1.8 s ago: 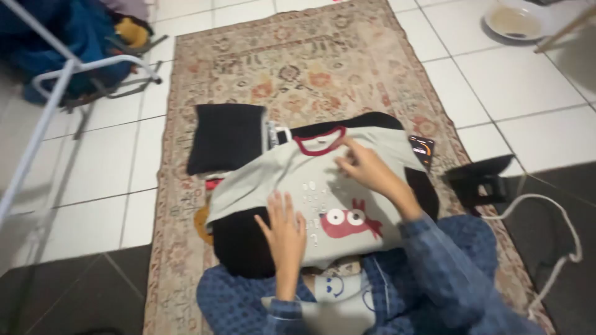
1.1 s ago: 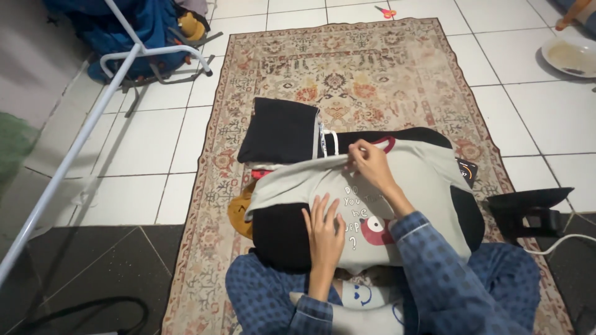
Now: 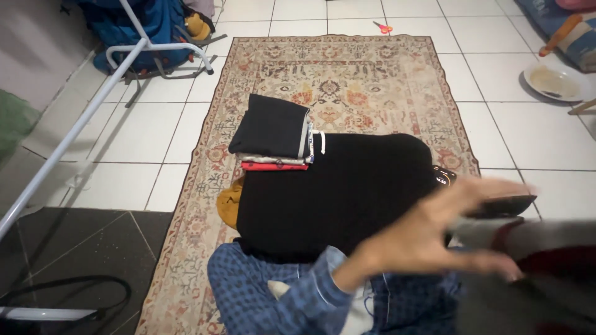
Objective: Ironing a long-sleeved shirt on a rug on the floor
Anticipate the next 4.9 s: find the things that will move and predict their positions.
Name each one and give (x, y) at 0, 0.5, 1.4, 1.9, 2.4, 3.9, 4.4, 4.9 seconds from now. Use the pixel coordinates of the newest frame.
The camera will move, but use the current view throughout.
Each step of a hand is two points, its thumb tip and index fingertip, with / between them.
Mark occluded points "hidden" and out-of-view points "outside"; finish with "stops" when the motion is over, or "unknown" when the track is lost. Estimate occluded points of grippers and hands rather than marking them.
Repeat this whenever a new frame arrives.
light grey long-sleeved shirt with red trim: hidden (494, 268) (381, 279) (391, 265) (355, 196) (358, 211) (346, 193) (346, 193)
left hand: (498, 269)/(519, 195) (396, 277)/(415, 246) (265, 281)/(267, 278) (253, 219)/(254, 216) (297, 150)/(298, 136) (288, 267)/(288, 263) (283, 278)/(283, 270) (272, 261)/(277, 261)

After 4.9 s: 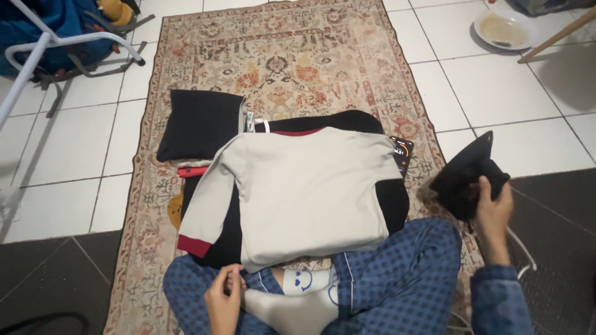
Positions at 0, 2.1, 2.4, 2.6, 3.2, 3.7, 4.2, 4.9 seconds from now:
black clothes iron with white cord: (468, 179) (281, 212) (292, 179) (283, 194) (277, 188) (263, 225) (264, 205) (290, 171)
right hand: (484, 178)/(487, 175) (295, 214)/(296, 191) (288, 157)/(308, 150) (287, 186)/(297, 170) (280, 169)/(298, 160) (286, 228)/(290, 204) (281, 205)/(288, 185) (291, 151)/(309, 144)

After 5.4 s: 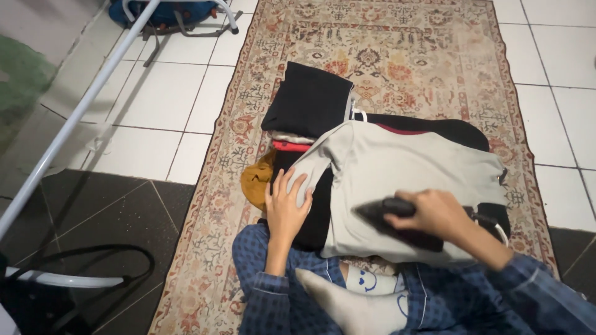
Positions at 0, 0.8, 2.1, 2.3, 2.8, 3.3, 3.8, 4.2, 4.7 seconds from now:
black clothes iron with white cord: (399, 221) (399, 238) (445, 189) (436, 209) (439, 218) (445, 213) (460, 196) (460, 191) (457, 179)
right hand: (390, 222)/(397, 202) (386, 238)/(397, 220) (431, 163)/(451, 166) (418, 190)/(434, 186) (425, 197)/(446, 192) (432, 191)/(451, 189) (450, 167)/(474, 170) (448, 161)/(471, 165) (447, 149)/(472, 152)

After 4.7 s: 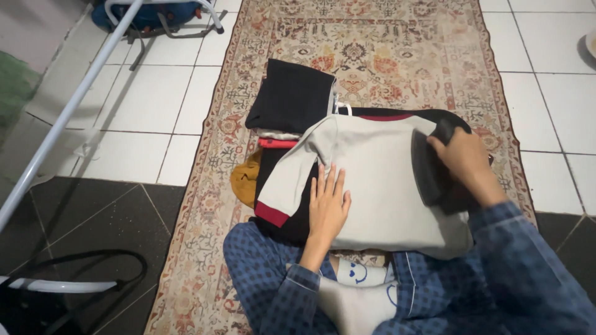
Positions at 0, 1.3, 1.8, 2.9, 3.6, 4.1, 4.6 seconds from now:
black clothes iron with white cord: (441, 167) (396, 180) (390, 193) (379, 182) (383, 186) (386, 225) (427, 178)
left hand: (348, 192)/(344, 169) (340, 189)/(337, 171) (327, 190)/(331, 173) (319, 255)/(309, 243) (321, 257)/(318, 260) (321, 257)/(318, 255) (320, 256)/(320, 261)
right hand: (429, 138)/(454, 140) (378, 164)/(392, 157) (375, 188)/(385, 169) (359, 170)/(373, 159) (364, 180)/(374, 167) (378, 226)/(384, 212) (410, 160)/(427, 152)

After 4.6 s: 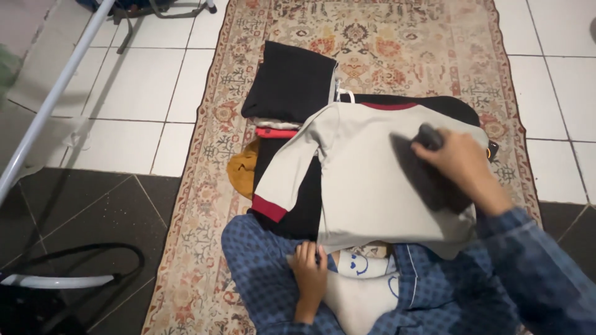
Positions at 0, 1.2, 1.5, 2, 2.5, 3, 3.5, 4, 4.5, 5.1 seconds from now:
black clothes iron with white cord: (430, 169) (445, 161) (393, 217) (398, 157) (384, 211) (393, 155) (386, 219) (385, 157) (385, 221) (396, 155)
right hand: (413, 150)/(430, 142) (429, 132)/(442, 130) (380, 213)/(386, 195) (377, 142)/(390, 131) (374, 217)/(373, 199) (370, 139)/(380, 121) (375, 229)/(375, 212) (363, 148)/(374, 136) (375, 231)/(374, 212) (375, 144)/(391, 139)

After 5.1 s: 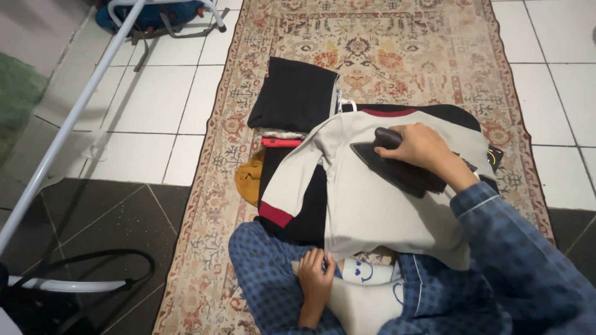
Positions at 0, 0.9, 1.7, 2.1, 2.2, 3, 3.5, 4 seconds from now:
black clothes iron with white cord: (398, 164) (398, 171) (383, 224) (386, 177) (384, 192) (427, 167) (394, 225) (408, 158)
right hand: (376, 153)/(392, 148) (375, 164)/(387, 155) (373, 232)/(375, 213) (364, 171)/(375, 163) (366, 189)/(369, 173) (408, 148)/(425, 145) (386, 231)/(386, 212) (391, 138)/(408, 131)

